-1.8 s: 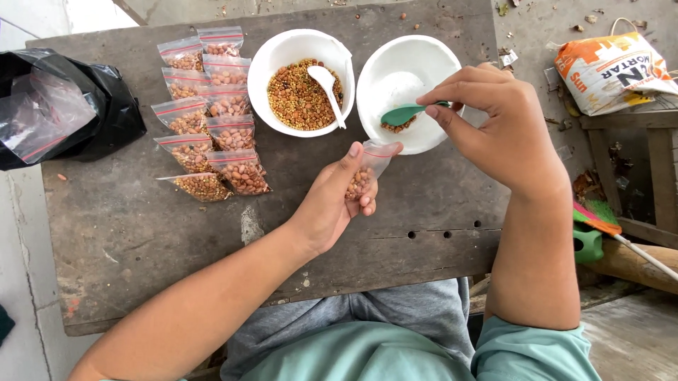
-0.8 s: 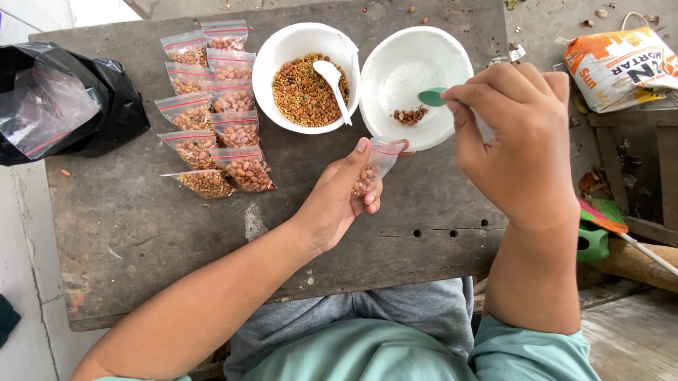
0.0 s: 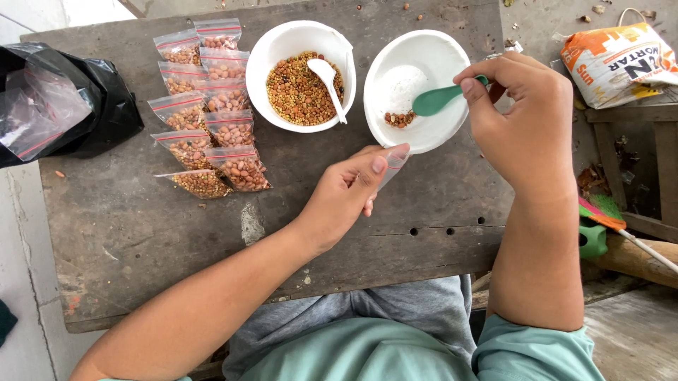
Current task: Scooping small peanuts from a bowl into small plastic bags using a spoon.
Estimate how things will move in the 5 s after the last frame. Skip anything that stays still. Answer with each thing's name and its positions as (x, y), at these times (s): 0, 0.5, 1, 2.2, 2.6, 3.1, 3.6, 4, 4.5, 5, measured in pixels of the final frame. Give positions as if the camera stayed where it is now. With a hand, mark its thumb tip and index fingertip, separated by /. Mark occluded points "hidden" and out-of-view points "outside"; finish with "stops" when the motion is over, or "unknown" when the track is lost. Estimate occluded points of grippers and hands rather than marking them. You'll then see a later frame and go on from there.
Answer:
green plastic spoon: (445, 95) (442, 96) (409, 115) (412, 125) (412, 114) (425, 119) (403, 140) (406, 135) (430, 103) (450, 90)
small zip bag of peanuts: (389, 169) (385, 168) (383, 166) (387, 169) (384, 169) (364, 164) (363, 168) (365, 169) (374, 169) (376, 175)
white plastic bowl, nearly empty: (417, 91) (413, 90) (408, 89) (408, 93) (404, 91) (402, 88) (402, 88) (402, 88) (402, 88) (428, 93)
left hand: (382, 160)/(409, 149) (376, 153)/(404, 144) (376, 152)/(404, 145) (385, 157)/(406, 148) (376, 152)/(401, 150) (360, 140)/(374, 169) (358, 138)/(392, 161) (360, 140)/(394, 156) (369, 148)/(400, 164) (372, 153)/(408, 154)
right hand: (474, 85)/(459, 82) (470, 87)/(454, 84) (430, 125)/(415, 132) (444, 128)/(431, 129) (453, 104)/(437, 98) (470, 101)/(458, 102) (438, 133)/(430, 131) (447, 130)/(437, 131) (469, 97)/(460, 97) (482, 91)/(474, 87)

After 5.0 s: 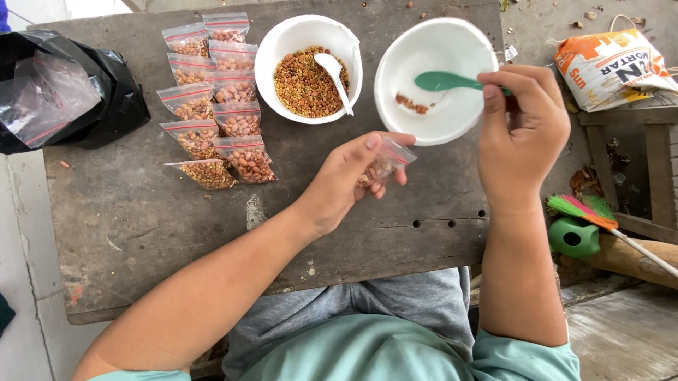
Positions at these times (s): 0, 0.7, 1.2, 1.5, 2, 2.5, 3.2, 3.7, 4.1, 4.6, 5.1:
green plastic spoon: (454, 81) (438, 100) (432, 117) (430, 128) (448, 163) (437, 179) (428, 183) (421, 169) (440, 129) (458, 113) (467, 158)
small zip bag of peanuts: (382, 164) (343, 145) (357, 158) (360, 165) (366, 172) (368, 179) (368, 180) (363, 173) (367, 170) (397, 203) (394, 216)
white plastic bowl, nearly empty: (436, 81) (418, 110) (418, 133) (422, 149) (426, 160) (428, 170) (428, 164) (425, 154) (427, 127) stops
left hand: (380, 141)/(414, 145) (366, 133)/(368, 156) (382, 151)/(361, 161) (375, 158)/(364, 166) (378, 168)/(369, 173) (383, 165)/(373, 181) (389, 165)/(377, 179) (390, 161)/(375, 175) (397, 166)/(380, 153) (382, 181)/(423, 195) (381, 173)/(429, 225)
right hand: (485, 82)/(478, 78) (471, 95)/(459, 92) (469, 109)/(458, 112) (467, 122)/(459, 126) (479, 173)/(467, 175) (470, 180)/(457, 183) (457, 183)/(445, 185) (452, 164)/(439, 163) (475, 121)/(461, 119) (500, 103)/(484, 100) (509, 140)/(499, 137)

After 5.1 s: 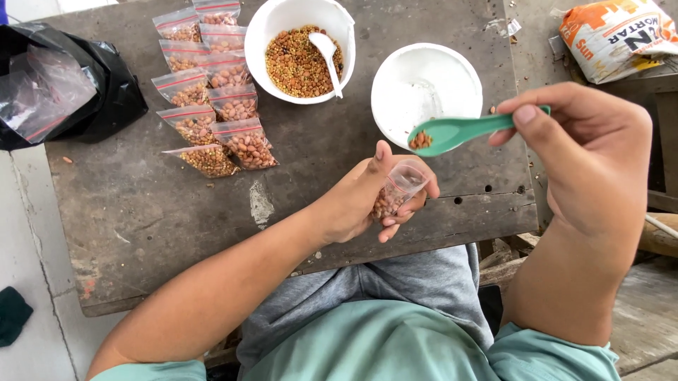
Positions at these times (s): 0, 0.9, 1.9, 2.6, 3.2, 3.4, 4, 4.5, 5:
green plastic spoon: (469, 128) (425, 160) (440, 86) (443, 133) (424, 150) (417, 150) (430, 130) (466, 115) (467, 152)
small zip bag of peanuts: (396, 190) (394, 192) (351, 134) (359, 147) (354, 143) (353, 142) (350, 140) (378, 177) (382, 192)
white plastic bowl, nearly empty: (427, 97) (427, 97) (430, 104) (423, 129) (420, 129) (419, 126) (416, 111) stops
left hand: (381, 146)/(433, 199) (384, 140)/(428, 198) (386, 124)/(362, 144) (379, 137)/(360, 150) (379, 133)/(359, 149) (379, 130)/(360, 147) (382, 126)/(363, 133) (349, 134)/(420, 171) (369, 124)/(399, 202)
right hand: (513, 105)/(502, 103) (460, 154)/(456, 160) (476, 75)/(476, 78) (480, 139)/(475, 147) (455, 155)/(455, 161) (447, 154)/(445, 160) (464, 124)/(463, 134) (508, 109)/(512, 118) (513, 141)/(518, 150)

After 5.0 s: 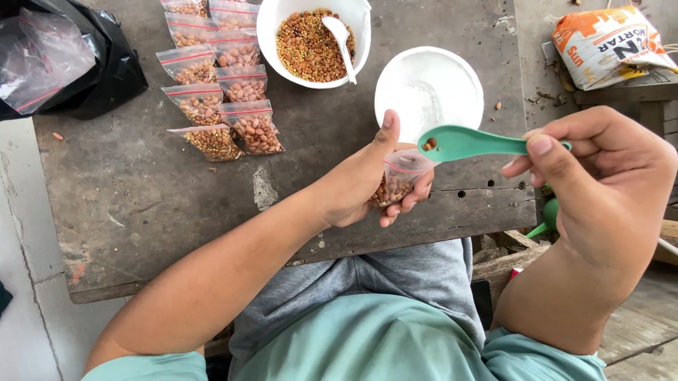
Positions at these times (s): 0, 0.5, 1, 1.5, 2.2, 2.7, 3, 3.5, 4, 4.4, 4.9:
green plastic spoon: (482, 143) (453, 154) (491, 99) (440, 17) (438, 30) (423, 73) (421, 73) (432, 34) (422, 56) outside outside
small zip bag of peanuts: (398, 179) (397, 182) (398, 178) (396, 182) (389, 172) (381, 163) (385, 169) (212, 47) (234, 23) (249, 23) (269, 37)
white plastic bowl, nearly empty: (429, 99) (429, 99) (429, 99) (429, 99) (429, 99) (429, 99) (429, 99) (419, 37) (419, 65) (421, 60) (421, 60)
left hand: (391, 108)/(414, 190) (394, 113)/(427, 195) (393, 114)/(422, 196) (398, 115)/(421, 200) (390, 102)/(422, 175) (370, 94)/(405, 169) (357, 100)/(418, 167) (212, 7)/(268, 38) (229, 39)/(232, 49) (235, 40)/(250, 37) (249, 60)/(255, 26)
right hand: (530, 132)/(533, 142) (486, 147)/(496, 150) (534, 85)/(541, 88) outside outside (421, 83)/(421, 71) (433, 84)/(429, 89) (455, 8)/(458, 24) (443, 21)/(432, 22) outside (344, 3)/(372, 11)

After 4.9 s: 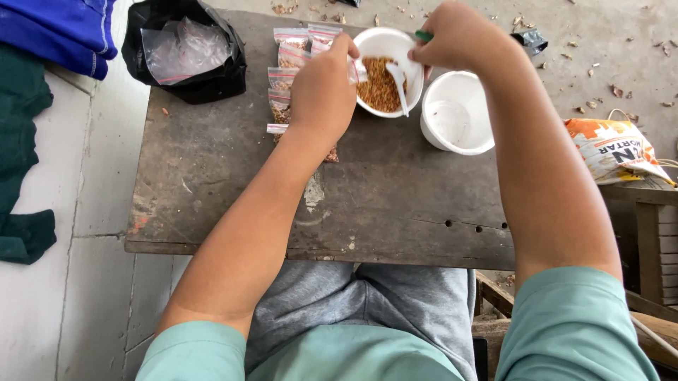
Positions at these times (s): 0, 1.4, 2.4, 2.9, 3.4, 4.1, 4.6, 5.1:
green plastic spoon: (424, 36) (512, 97) (480, 84) (455, 93) stops
small zip bag of peanuts: (357, 71) (419, 87) (300, 79) (390, 129) (392, 146) (404, 139) (396, 134) (391, 145)
white plastic bowl, nearly empty: (460, 112) (450, 120) (438, 109) stops
white bowl of mixed grains: (383, 72) (455, 100) (439, 96) stops
left hand: (336, 84)/(350, 61) (423, 92)/(425, 82) (292, 35)/(327, 66) (406, 118)/(407, 127) (412, 134)/(417, 135) (412, 133)/(408, 136) (401, 120)/(388, 123) (403, 139)/(396, 142)
right hand: (413, 61)/(433, 70) (493, 85)/(481, 98) (509, 68)/(485, 76) (471, 113)/(466, 83) (417, 126)/(424, 126) (416, 128)/(421, 134) (416, 126)/(431, 135) (409, 131)/(417, 132)

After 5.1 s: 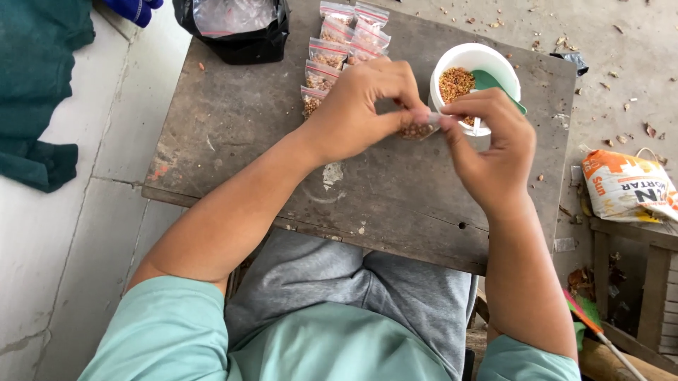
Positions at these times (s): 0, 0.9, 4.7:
small zip bag of peanuts: (420, 125) (401, 28) (397, 10)
left hand: (434, 120)/(426, 121) outside/(319, 24) (384, 47)/(391, 42)
right hand: (440, 114)/(448, 117) (433, 2)/(418, 8) unknown

